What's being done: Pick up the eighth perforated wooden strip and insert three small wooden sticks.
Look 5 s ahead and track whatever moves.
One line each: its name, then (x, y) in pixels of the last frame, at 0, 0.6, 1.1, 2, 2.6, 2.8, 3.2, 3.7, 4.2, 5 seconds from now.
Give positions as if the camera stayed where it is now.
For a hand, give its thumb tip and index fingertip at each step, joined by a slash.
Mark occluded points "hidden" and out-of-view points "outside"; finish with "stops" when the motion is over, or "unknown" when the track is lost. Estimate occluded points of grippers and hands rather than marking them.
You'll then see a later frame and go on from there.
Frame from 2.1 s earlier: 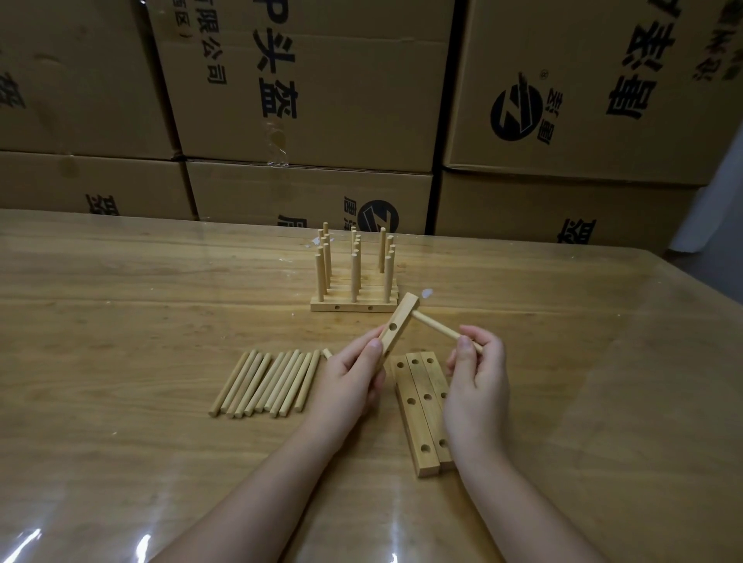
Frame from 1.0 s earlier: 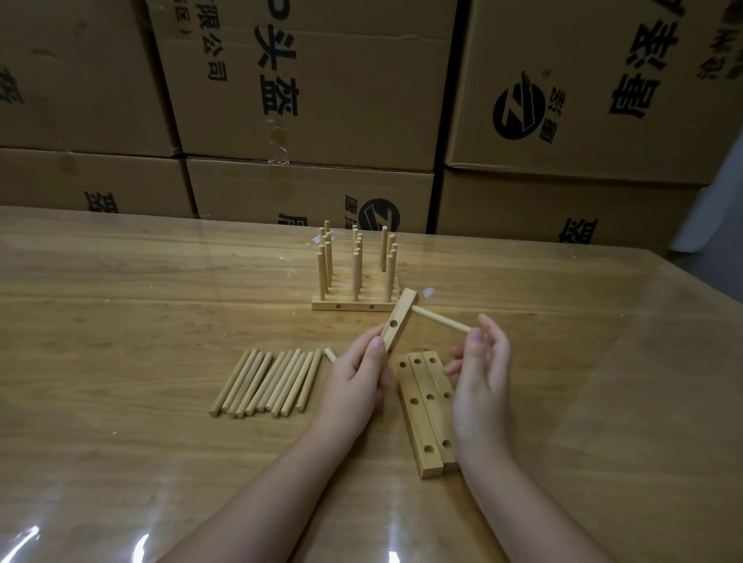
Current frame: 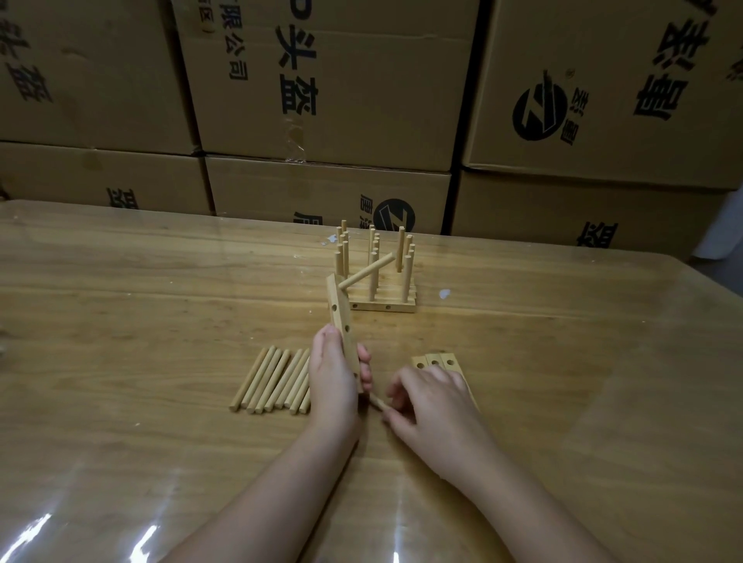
perforated wooden strip: (345, 330) (340, 330) (342, 330) (363, 338) (386, 338) (388, 340) (392, 347) (395, 348) (385, 345) (385, 343)
small wooden stick: (367, 270) (358, 269) (361, 270) (376, 270) (431, 287) (435, 289) (449, 304) (452, 307) (430, 294) (432, 296)
small wooden stick: (381, 404) (403, 345) (414, 382) (409, 374) (424, 350) (427, 350) (442, 352) (442, 356) (432, 340) (429, 342)
left hand: (333, 327)/(353, 325) (328, 328)/(351, 322) (329, 327)/(353, 323) (350, 329)/(377, 334) (373, 329)/(397, 333) (380, 330)/(399, 334) (389, 336)/(402, 344) (396, 337)/(407, 343) (379, 332)/(394, 342) (381, 331)/(393, 339)
right hand: (376, 402)/(380, 390) (424, 360)/(434, 332) (426, 354)/(448, 322) (395, 374)/(390, 368) (420, 355)/(415, 344) (427, 354)/(421, 340) (436, 359)/(428, 343) (435, 358)/(426, 344) (464, 345)/(460, 326) (463, 344)/(454, 347)

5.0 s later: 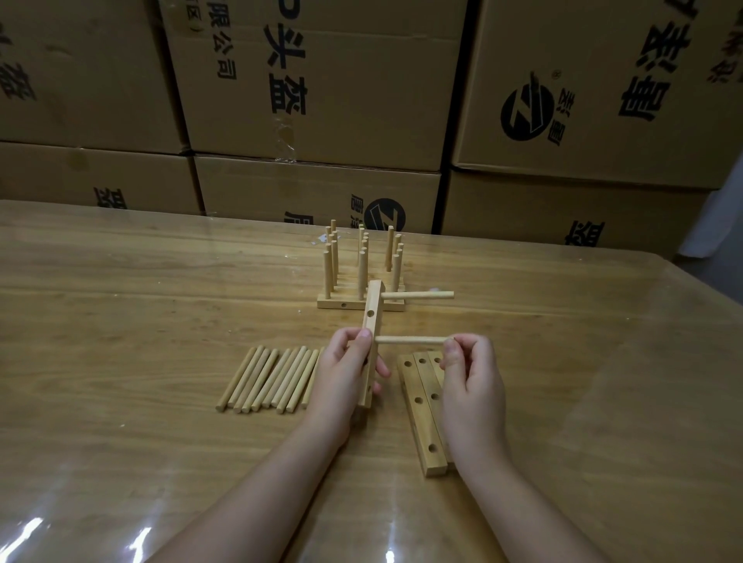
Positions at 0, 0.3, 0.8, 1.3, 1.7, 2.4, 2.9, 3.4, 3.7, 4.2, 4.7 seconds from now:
perforated wooden strip: (371, 341) (374, 342) (353, 339) (292, 321) (280, 326) (329, 328) (335, 331) (337, 331) (343, 332) stops
small wooden stick: (418, 295) (412, 287) (370, 271) (290, 248) (272, 257) (343, 259) (349, 265) (352, 265) (365, 266) (378, 268) (361, 274)
small wooden stick: (414, 340) (412, 330) (374, 309) (306, 287) (290, 291) (346, 299) (353, 302) (357, 302) (364, 305) (378, 308) (371, 306)
small wooden stick: (312, 377) (312, 377) (318, 377) (324, 376) (329, 375) (371, 362) (362, 355) (410, 365) (402, 365) (400, 374) (359, 460)
left hand: (368, 329)/(380, 338) (365, 328)/(385, 338) (341, 328)/(365, 339) (281, 314)/(300, 319) (273, 321)/(290, 322) (318, 318)/(342, 319) (326, 321)/(351, 324) (328, 320)/(351, 324) (333, 318)/(359, 327) (342, 323)/(362, 336) (330, 324)/(354, 335)
right hand: (448, 342)/(439, 345) (456, 338)/(445, 332) (374, 394)/(375, 398) (336, 416)/(302, 385) (335, 415)/(305, 388) (386, 372)/(384, 349) (377, 376)/(373, 370) (377, 372)/(382, 370) (376, 372)/(373, 370) (376, 378)/(362, 368) (360, 381)/(368, 369)

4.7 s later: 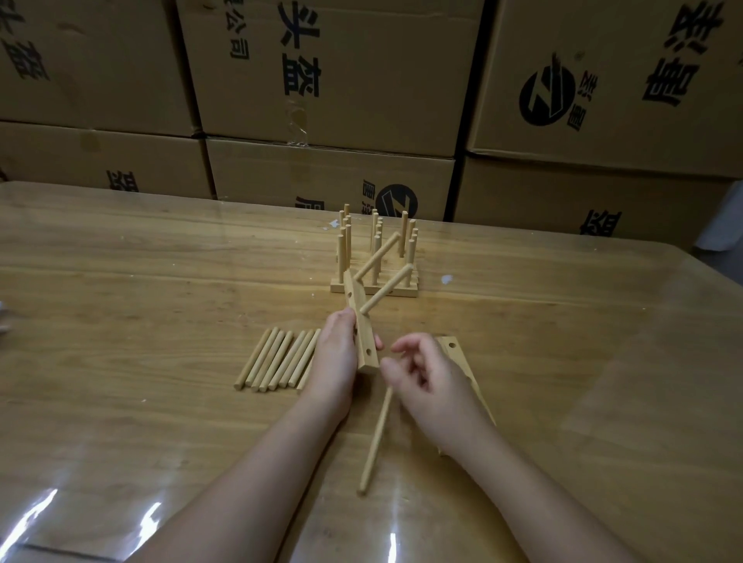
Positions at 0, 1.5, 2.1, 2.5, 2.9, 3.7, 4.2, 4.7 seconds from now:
perforated wooden strip: (361, 318) (354, 316) (356, 318) (358, 319) (360, 319) (361, 322) (346, 311) (373, 315)
small wooden stick: (377, 257) (379, 257) (387, 261) (392, 264) (395, 267) (396, 268) (353, 248) (354, 257)
small wooden stick: (387, 289) (385, 289) (392, 300) (396, 305) (398, 308) (401, 309) (371, 278) (392, 274)
small wooden stick: (376, 439) (401, 349) (403, 348) (402, 354) (401, 357) (403, 353) (390, 313) (435, 293)
left hand: (346, 306)/(369, 318) (345, 305)/(361, 305) (346, 306)/(363, 315) (347, 309)/(363, 316) (349, 309)/(363, 319) (344, 308)/(363, 320) (336, 300)/(368, 318) (379, 311)/(385, 309)
right hand: (377, 362)/(385, 351) (406, 347)/(396, 346) (407, 347)/(399, 342) (403, 352)/(397, 348) (401, 356)/(396, 353) (416, 340)/(409, 350) (396, 346)/(402, 328) (416, 335)/(422, 326)

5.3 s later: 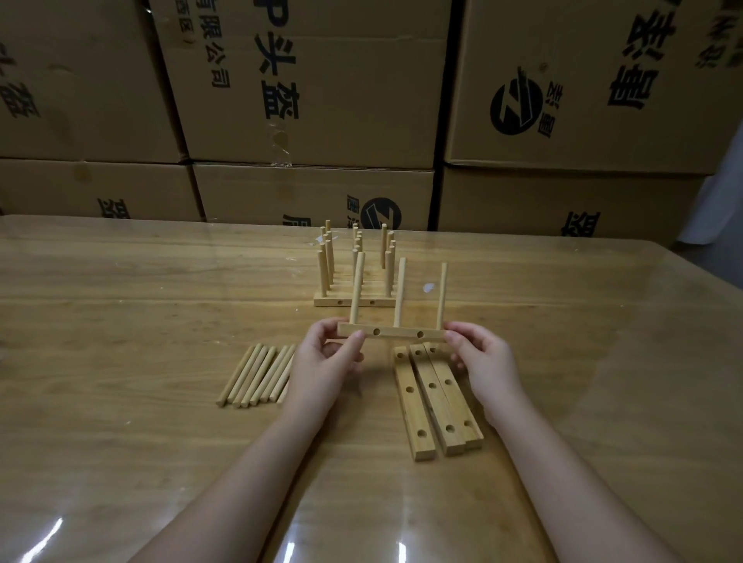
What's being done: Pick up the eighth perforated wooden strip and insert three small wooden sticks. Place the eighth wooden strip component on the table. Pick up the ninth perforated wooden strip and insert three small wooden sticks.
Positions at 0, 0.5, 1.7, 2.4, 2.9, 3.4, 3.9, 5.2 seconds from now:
perforated wooden strip: (397, 332) (396, 337) (355, 311) stops
small wooden stick: (358, 288) (362, 292) (319, 280) stops
small wooden stick: (399, 293) (403, 297) (352, 281) stops
small wooden stick: (441, 296) (443, 301) (386, 281) stops
perforated wooden strip: (457, 396) (457, 396) (457, 396) (457, 396) (452, 399) (447, 379) (395, 343) (307, 305)
small wooden stick: hidden hidden hidden hidden (304, 374) (304, 374) (304, 374) (351, 375)
left hand: (359, 332)/(349, 318) (351, 335)/(344, 309) (351, 309)/(309, 313) (337, 299)/(315, 303) (382, 359)/(389, 352) (414, 374)/(417, 367) (397, 348)/(412, 347) (308, 304)/(321, 306)
right hand: (448, 334)/(442, 321) (444, 335)/(439, 322) (439, 339)/(425, 340) (449, 347)/(433, 338) (410, 359)/(439, 336) (434, 336)/(441, 316) (428, 319)/(429, 302) (342, 405)/(345, 395)

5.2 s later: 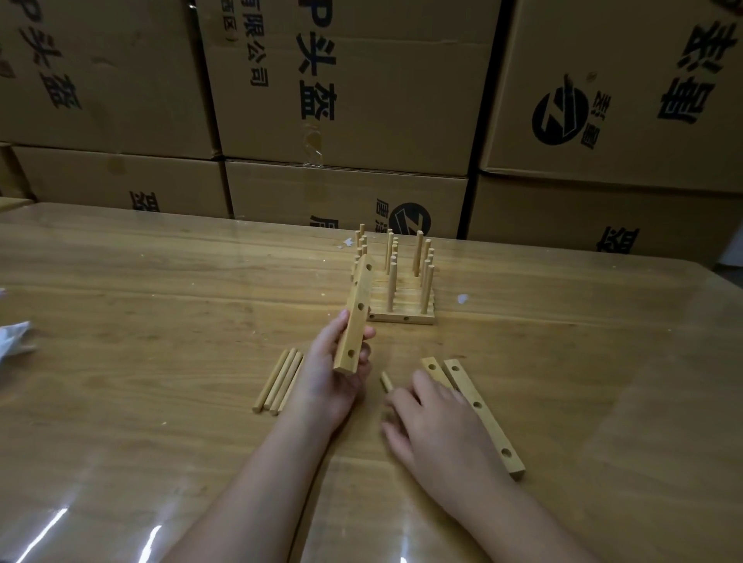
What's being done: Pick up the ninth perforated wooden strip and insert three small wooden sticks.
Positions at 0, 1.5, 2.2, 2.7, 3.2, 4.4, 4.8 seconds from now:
perforated wooden strip: (355, 313) (410, 333) (410, 338) (417, 350) (421, 351) (410, 346) (419, 350)
small wooden stick: (390, 388) (465, 330) (476, 321) (488, 344) (490, 349) (465, 371) (468, 353)
left hand: (353, 312)/(363, 314) (395, 336)/(413, 320) (392, 339)/(413, 327) (401, 344)/(427, 338) (406, 346)/(428, 340) (398, 342)/(414, 337) (408, 346)/(428, 341)
right hand: (384, 419)/(386, 408) (475, 341)/(467, 327) (479, 338)/(478, 330) (465, 343)/(472, 333) (465, 344)/(471, 340) (453, 368)/(458, 350) (465, 346)/(462, 341)

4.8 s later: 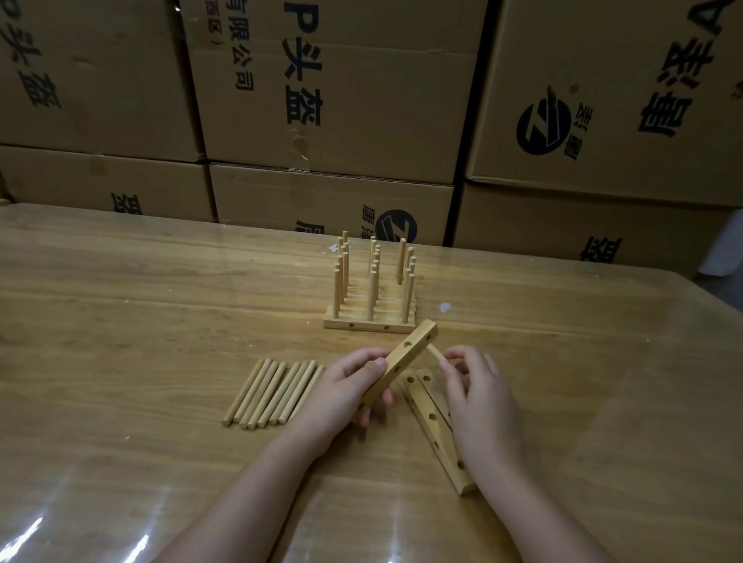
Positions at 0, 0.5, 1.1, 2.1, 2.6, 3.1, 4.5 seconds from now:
perforated wooden strip: (395, 362) (403, 367) (394, 360) (362, 340) (320, 316) (309, 309) (347, 334)
small wooden stick: (446, 364) (456, 370) (459, 361) (393, 282) (301, 249) (279, 236) (328, 267)
small wooden stick: hidden (305, 395) (305, 395) hidden hidden hidden (424, 370)
left hand: (384, 358)/(404, 352) (395, 368)/(412, 357) (382, 358)/(402, 349) (351, 339)/(376, 346) (314, 318)/(343, 313) (306, 312)/(336, 299) (346, 340)/(366, 333)
right hand: (442, 358)/(439, 352) (449, 358)/(446, 356) (452, 363)/(459, 336) (429, 364)/(434, 337) (319, 456)/(313, 427) (300, 432)/(303, 413) (420, 376)/(422, 369)

